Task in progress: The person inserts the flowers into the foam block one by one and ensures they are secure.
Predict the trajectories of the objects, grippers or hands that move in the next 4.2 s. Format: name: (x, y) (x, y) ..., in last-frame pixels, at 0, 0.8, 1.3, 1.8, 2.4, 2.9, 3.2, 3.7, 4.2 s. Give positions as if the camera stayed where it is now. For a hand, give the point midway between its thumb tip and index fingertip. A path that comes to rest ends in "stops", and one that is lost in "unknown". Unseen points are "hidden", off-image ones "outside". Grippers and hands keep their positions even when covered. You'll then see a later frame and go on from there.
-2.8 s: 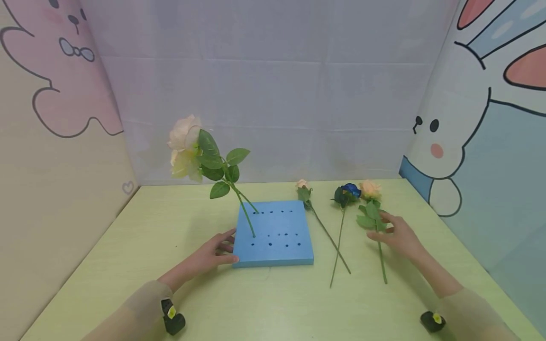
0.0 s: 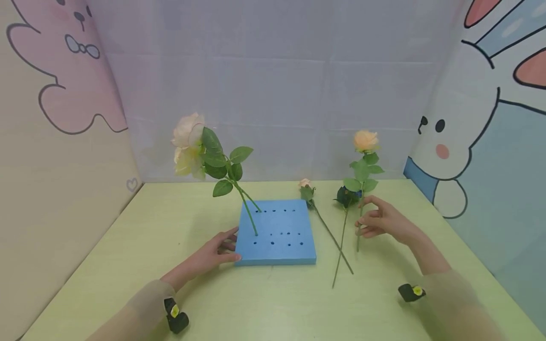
large peach rose with leafy stem: (363, 170) (326, 150) (324, 147) (311, 146) (301, 147) stops
right hand: (359, 213) (313, 195) (302, 187) (298, 186) (292, 191) (292, 194) (292, 197) stops

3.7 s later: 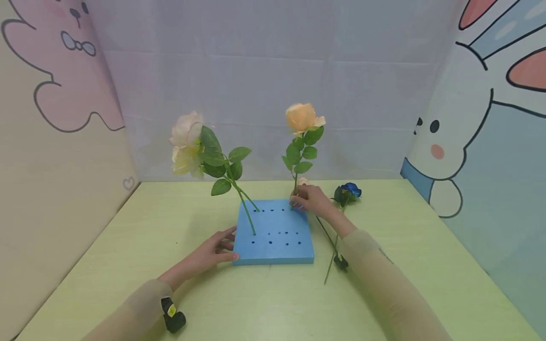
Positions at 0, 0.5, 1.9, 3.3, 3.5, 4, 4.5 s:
right hand: (289, 200) (289, 200) (299, 190) (315, 211) (316, 217) (318, 227) (320, 230)

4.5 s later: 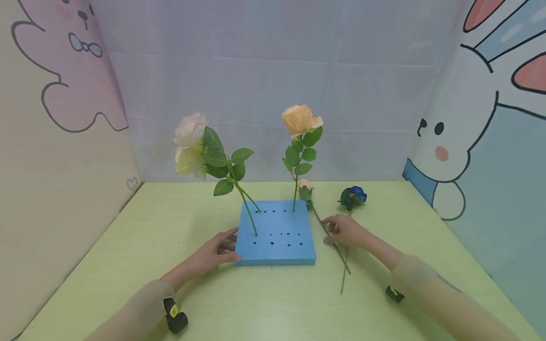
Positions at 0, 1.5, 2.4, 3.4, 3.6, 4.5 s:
blue rose with thin stem: (350, 215) (354, 219) (354, 218) (357, 204) (358, 187) hidden
right hand: (322, 231) (347, 238) (353, 237) (356, 230) (354, 216) unknown

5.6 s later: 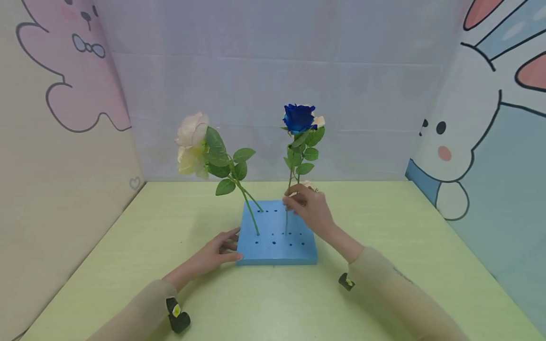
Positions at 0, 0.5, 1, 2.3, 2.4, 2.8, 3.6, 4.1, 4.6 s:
blue rose with thin stem: (293, 161) (290, 161) (291, 163) (284, 168) stops
right hand: (283, 199) (281, 199) (281, 200) (278, 221) (278, 221) (278, 222) (276, 214) (279, 214) (286, 214)

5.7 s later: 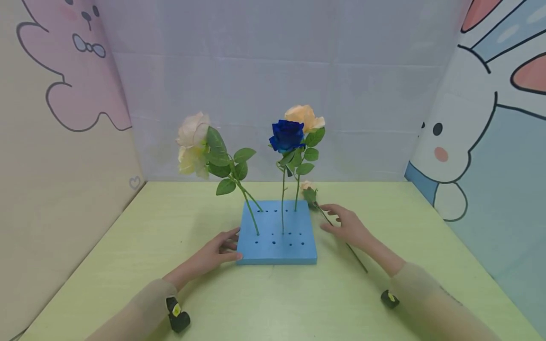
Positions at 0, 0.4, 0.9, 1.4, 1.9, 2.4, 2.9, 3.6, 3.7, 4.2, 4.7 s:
small pale pink rose: (324, 214) (324, 214) (324, 214) (326, 213) (323, 214) (326, 207) (343, 176) (337, 159) (332, 159) (317, 161) (308, 162)
right hand: (320, 216) (327, 224) (333, 233) (332, 236) (330, 237) (330, 236) (332, 218) (320, 207) (316, 207) (305, 206) (300, 208)

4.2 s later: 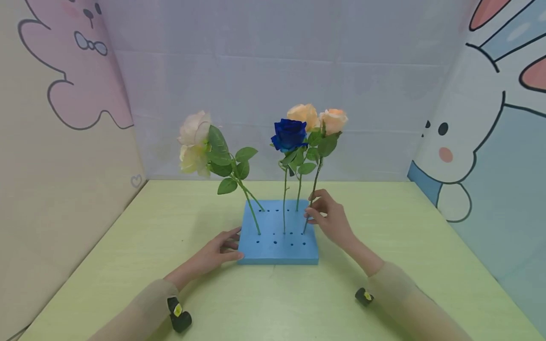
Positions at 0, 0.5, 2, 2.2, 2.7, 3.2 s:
small pale pink rose: (320, 165) (310, 166) (308, 174) (309, 174) (308, 175) hidden
right hand: (306, 206) (301, 208) (300, 220) stops

